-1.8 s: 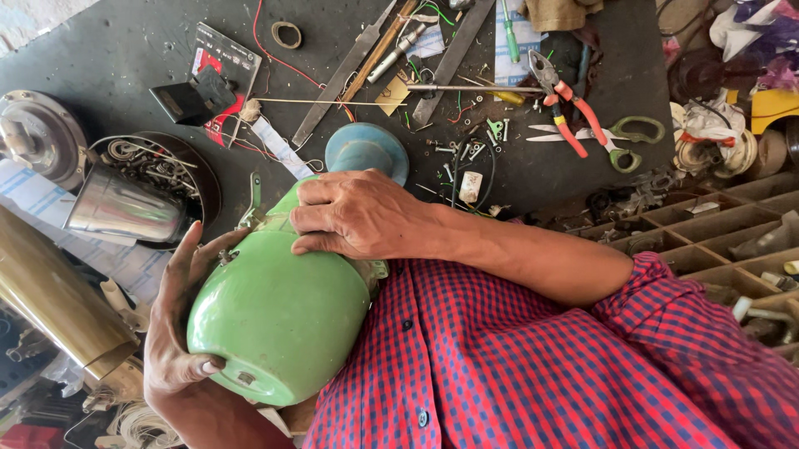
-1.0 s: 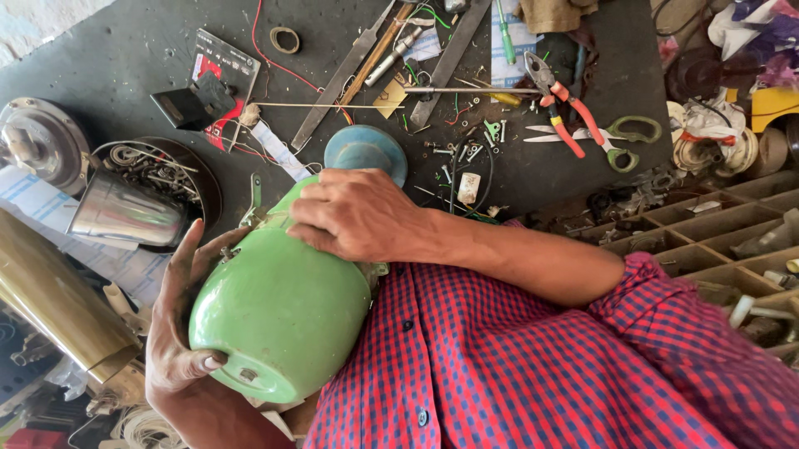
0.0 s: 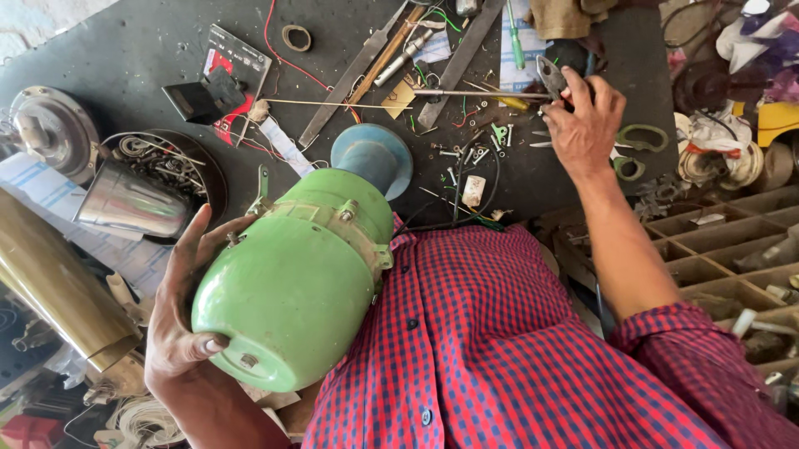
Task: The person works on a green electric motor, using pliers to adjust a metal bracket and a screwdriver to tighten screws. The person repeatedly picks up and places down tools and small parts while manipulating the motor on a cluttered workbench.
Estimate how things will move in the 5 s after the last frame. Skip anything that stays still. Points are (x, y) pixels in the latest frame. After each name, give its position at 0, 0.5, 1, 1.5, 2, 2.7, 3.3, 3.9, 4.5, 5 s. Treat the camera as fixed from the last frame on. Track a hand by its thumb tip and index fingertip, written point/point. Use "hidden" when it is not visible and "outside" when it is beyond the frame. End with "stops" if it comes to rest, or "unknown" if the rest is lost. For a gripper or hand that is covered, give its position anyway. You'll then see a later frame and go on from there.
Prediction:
green electric motor with blue base: (300, 269) (296, 272) (292, 280) (281, 290) stops
left hand: (216, 345)/(208, 204) (211, 356)/(203, 210) (218, 360)/(204, 218) (212, 370)/(202, 224) (210, 370)/(200, 225) (210, 368)/(203, 221) (213, 369)/(205, 222) (216, 362)/(205, 218) stops
right hand: (553, 113)/(551, 112) (539, 118)/(550, 110) (441, 141)/(445, 133) (315, 243)/(299, 236) (317, 245)/(306, 236) (321, 244)/(308, 234) (317, 246)/(304, 232) (316, 245)/(307, 227) (317, 246)/(310, 228) (313, 248)/(313, 221)

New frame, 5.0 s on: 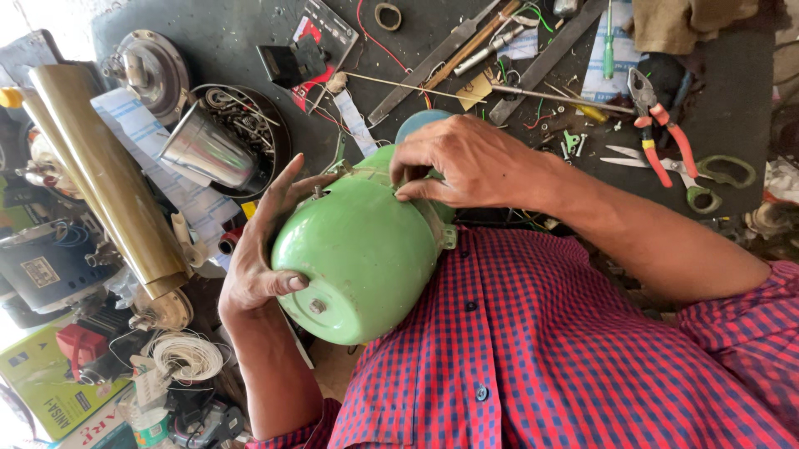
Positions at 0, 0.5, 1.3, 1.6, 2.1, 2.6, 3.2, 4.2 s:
green electric motor with blue base: (366, 239) (368, 241) (365, 236) (373, 223) (389, 205) (404, 194) (403, 193) (444, 194)
left hand: (304, 289)/(302, 154) (304, 287)/(304, 153) (306, 277)/(301, 138) (320, 249)/(311, 118) (347, 210)/(327, 88) (375, 191)/(351, 72) (368, 168)/(353, 68) (453, 238)/(476, 108)
right hand: (398, 203)/(400, 179) (402, 203)/(400, 182) (405, 192)/(406, 170) (412, 168)/(416, 154) (426, 131)/(447, 124) (450, 107)/(464, 104) (570, 198)/(577, 195) (552, 188)/(555, 181)

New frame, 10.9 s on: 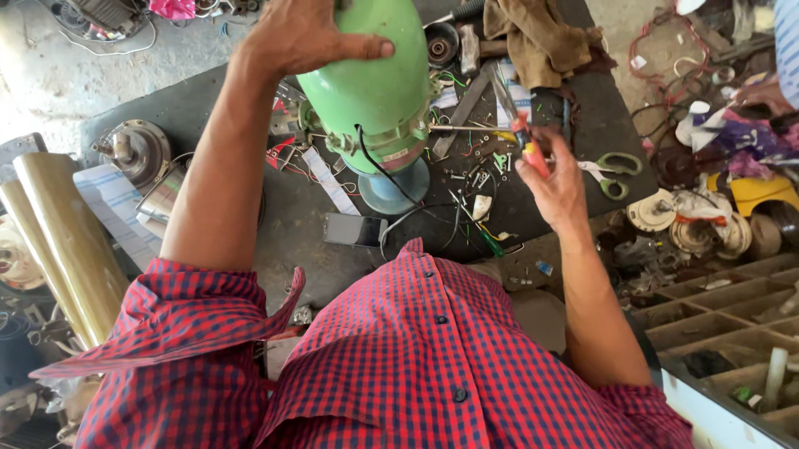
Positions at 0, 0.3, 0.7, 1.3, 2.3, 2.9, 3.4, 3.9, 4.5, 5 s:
green electric motor with blue base: (372, 90) (375, 92) (370, 97) (371, 99) (371, 137) (358, 162) (334, 213) (332, 224) stops
red-handled pliers: (522, 127) (465, 70) (455, 47) (428, 79) (493, 182) (485, 166) (438, 191) (412, 209) (402, 207) (412, 168)
left hand: (383, 59)/outside (380, 83)/outside (380, 97)/outside (383, 114)/outside (362, 133)/(318, 52) (317, 177)/(300, 125) (275, 251)/(249, 199) (268, 262)/(254, 218) (268, 276)/(253, 219) (269, 279)/(250, 218)
right hand: (520, 162)/(537, 130) (478, 121)/(490, 52) (448, 91)/(452, 31) (467, 125)/(449, 60) (491, 225)/(497, 194) (496, 196)/(494, 180) (466, 195)/(445, 201) (457, 226)/(416, 198) (441, 208)/(402, 199) (440, 200)/(424, 191)

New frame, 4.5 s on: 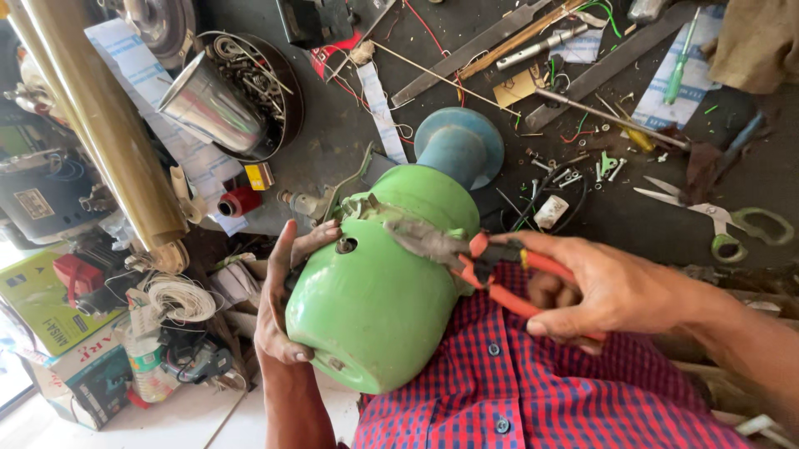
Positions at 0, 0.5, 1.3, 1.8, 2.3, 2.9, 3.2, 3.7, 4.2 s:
red-handled pliers: (481, 264) (514, 188) (481, 255) (505, 197) (478, 287) (498, 236) (500, 247) (505, 212) (487, 263)
right hand: (529, 314)/(485, 234) (532, 279)/(516, 216) (533, 303)/(490, 233) (535, 280)/(496, 202) (529, 325)/(474, 251) (530, 304)/(491, 230) (537, 301)/(499, 233) (533, 289)/(497, 223) (537, 307)/(503, 237)

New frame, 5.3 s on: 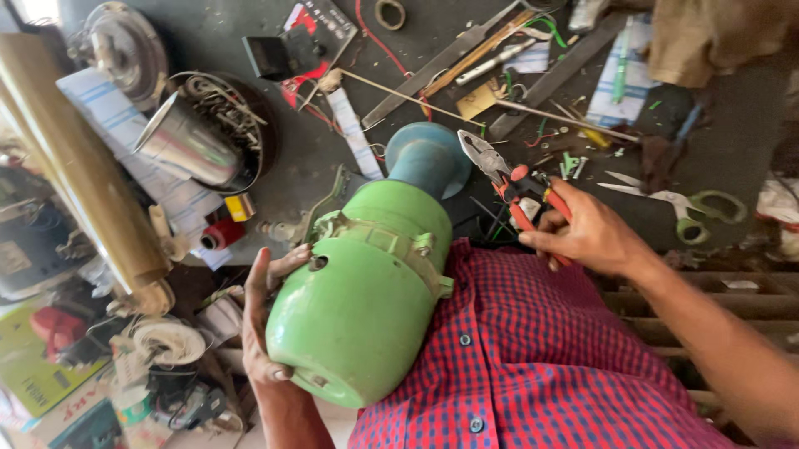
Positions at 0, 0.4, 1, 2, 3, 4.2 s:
green electric motor with blue base: (365, 279) (374, 257) (444, 232) (426, 270) stops
red-handled pliers: (516, 187) (552, 203) (584, 192) (593, 240) stops
left hand: (291, 371)/(267, 247) (297, 334)/(273, 199) (393, 274)/(356, 121) (299, 245)/(291, 185) (368, 207)/(337, 182) (255, 160)/(185, 191)
right hand: (528, 242)/(534, 199) (552, 237)/(574, 218) (599, 217)/(617, 199) (577, 258)/(583, 238) (555, 300)/(569, 281) (563, 295)/(583, 282)

